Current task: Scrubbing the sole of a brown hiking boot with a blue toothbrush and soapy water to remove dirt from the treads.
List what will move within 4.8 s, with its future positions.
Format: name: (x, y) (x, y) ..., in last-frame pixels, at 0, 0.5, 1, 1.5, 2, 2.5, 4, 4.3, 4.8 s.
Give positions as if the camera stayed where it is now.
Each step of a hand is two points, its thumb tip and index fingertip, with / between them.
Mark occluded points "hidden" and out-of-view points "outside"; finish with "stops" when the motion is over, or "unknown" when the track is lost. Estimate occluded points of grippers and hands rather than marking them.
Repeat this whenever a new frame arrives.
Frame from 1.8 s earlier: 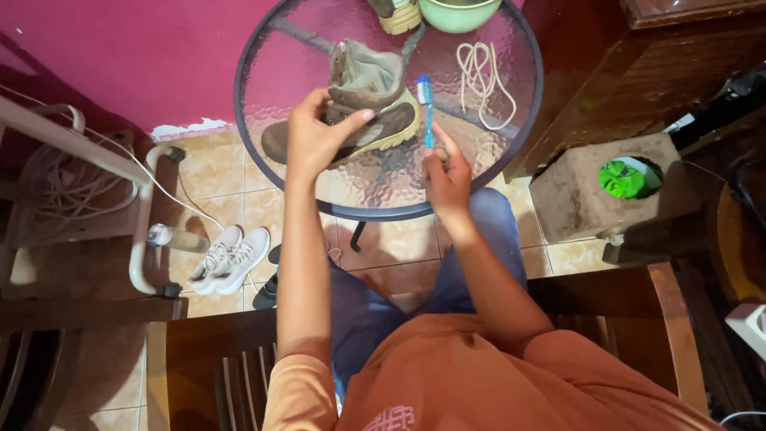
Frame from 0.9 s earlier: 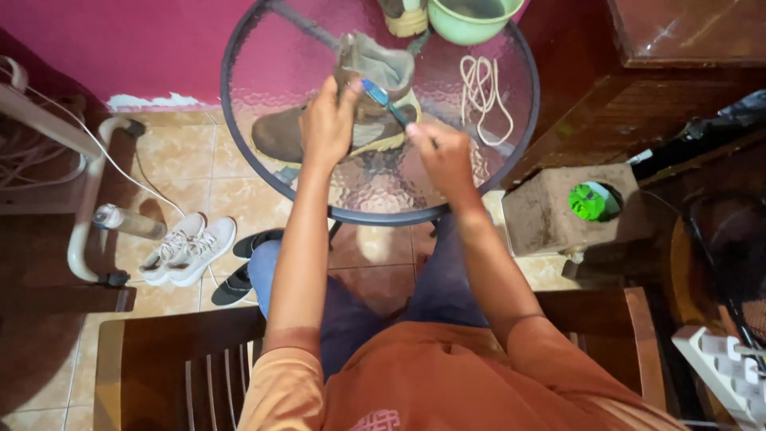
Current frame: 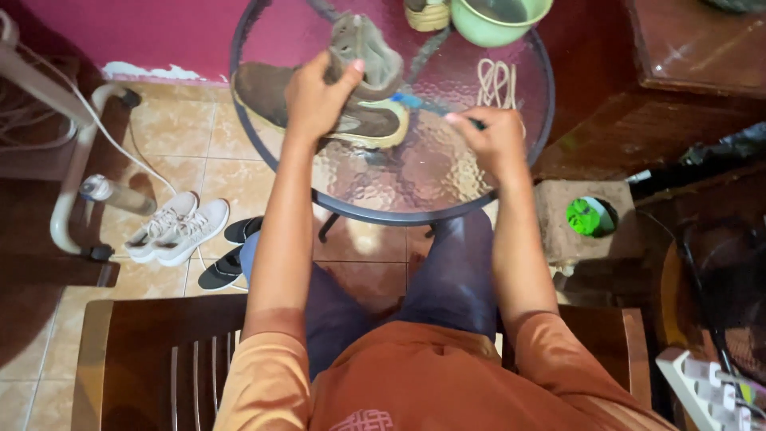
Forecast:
brown hiking boot: (339, 98) (341, 94) (343, 97) (343, 92) (346, 88) (361, 72) stops
blue toothbrush: (433, 108) (396, 100) (407, 93) (423, 71) (419, 69) (419, 61) (409, 83) (416, 79) (436, 60)
left hand: (361, 63)/(337, 79) (351, 63)/(348, 78) (349, 60)/(328, 83) (344, 66)/(335, 82) (344, 67)/(344, 77) (358, 50)/(338, 54) (354, 47)/(347, 48) (356, 46)/(343, 56) (353, 44)/(338, 54)
right hand: (448, 117)/(452, 122) (408, 101)/(418, 103) (427, 93)/(450, 104) (433, 77)/(440, 87) (433, 70)/(442, 75) (434, 67)/(453, 90) (423, 81)/(434, 99) (426, 82)/(431, 85) (451, 64)/(457, 72)

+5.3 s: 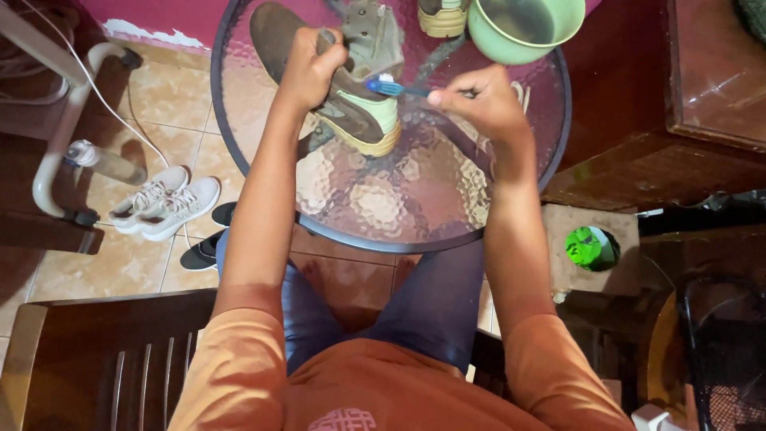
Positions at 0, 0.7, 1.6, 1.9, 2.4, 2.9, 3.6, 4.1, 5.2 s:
brown hiking boot: (347, 79) (344, 76) (348, 103) (344, 103) (328, 103) (349, 104) (353, 99) stops
blue toothbrush: (414, 91) (423, 87) (585, 7) (575, 38) (572, 22) (592, 43) (357, 124) (360, 107) (339, 142)
left hand: (344, 52)/(321, 60) (344, 50)/(323, 62) (289, 177)/(252, 93) (291, 171)/(257, 98) (280, 144)/(259, 137) (308, 128)/(274, 114) (289, 108)/(271, 101) stops
right hand: (427, 97)/(432, 109) (431, 94)/(440, 102) (609, 9)/(613, 12) (597, 36)/(602, 37) (596, 28)/(597, 33) (602, 45)/(602, 50) (391, 165)/(369, 142) (396, 151)/(374, 129) (372, 187)/(352, 155)

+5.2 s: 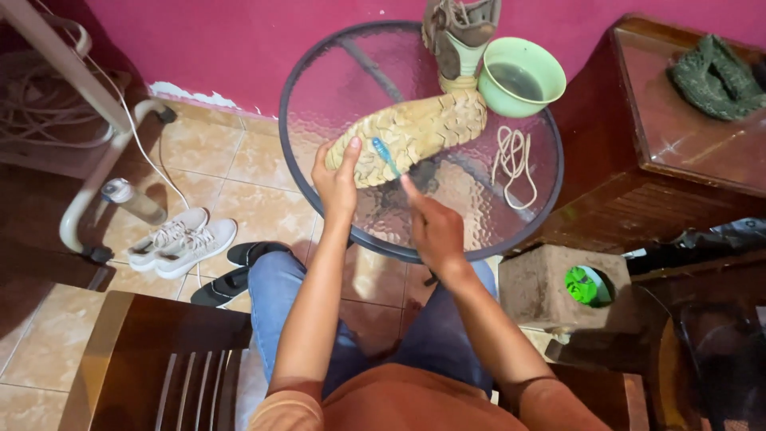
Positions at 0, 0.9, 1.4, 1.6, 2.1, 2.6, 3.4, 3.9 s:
blue toothbrush: (394, 169) (399, 163) (412, 137) (420, 154) (417, 145) (401, 153) (403, 145) (411, 171)
right hand: (417, 206)/(404, 179) (414, 205)/(405, 180) (420, 172)/(419, 148) (427, 193)/(423, 167) (426, 187)/(422, 158) (415, 190)/(409, 165) (411, 187)/(406, 160) (430, 210)/(425, 184)

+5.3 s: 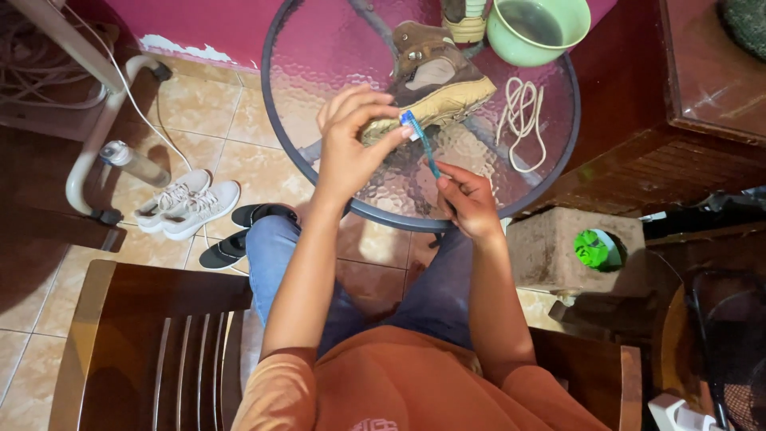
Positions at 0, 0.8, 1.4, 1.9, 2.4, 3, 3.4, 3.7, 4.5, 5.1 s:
brown hiking boot: (426, 86) (426, 86) (426, 86) (419, 104) (402, 96) (406, 97) (401, 95) (403, 94) (401, 101) (400, 95)
blue toothbrush: (425, 146) (429, 144) (432, 143) (449, 139) (380, 125) (400, 103) (385, 115) (403, 104) (414, 108) (379, 93)
left hand: (411, 132)/(398, 116) (240, 85)/(219, 65) (276, 82)/(272, 71) (382, 136)/(370, 105) (323, 99)/(339, 106) (331, 103)/(342, 108) (323, 101)/(337, 106) (329, 100)/(342, 100) stops
right hand: (442, 179)/(433, 161) (443, 176)/(432, 157) (446, 178)/(437, 159) (456, 177)/(452, 156) (398, 169)/(392, 141) (414, 144)/(411, 117) (406, 158)/(399, 128) (425, 132)/(413, 113) (449, 124)/(431, 106) (399, 127)/(391, 101)

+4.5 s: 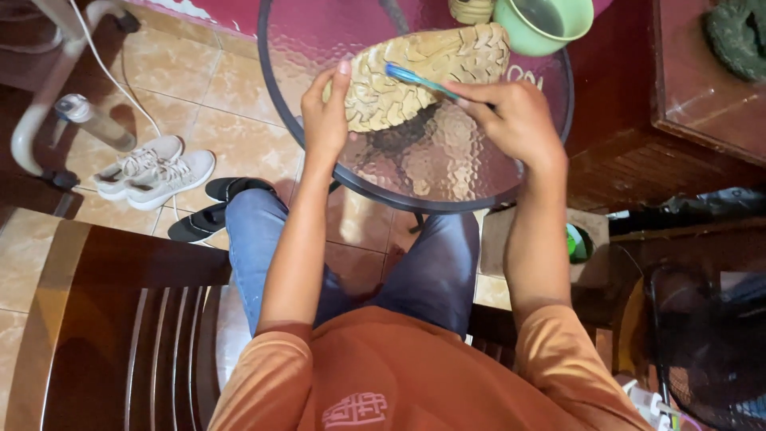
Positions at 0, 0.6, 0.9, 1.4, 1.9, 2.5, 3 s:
blue toothbrush: (430, 84) (395, 64) (403, 64) (371, 92) (409, 95) (417, 90) (441, 100)
left hand: (344, 67)/(348, 67) (345, 68)/(350, 66) (356, 67)/(359, 66) (327, 62)/(350, 70) (330, 64)/(349, 80) (335, 66)/(352, 93) (331, 67)/(346, 99)
right hand: (463, 104)/(447, 84) (412, 103)/(407, 74) (411, 109)/(412, 82) (384, 139)/(376, 112) (431, 122)/(422, 102) (452, 108)/(438, 90) (470, 122)/(455, 99)

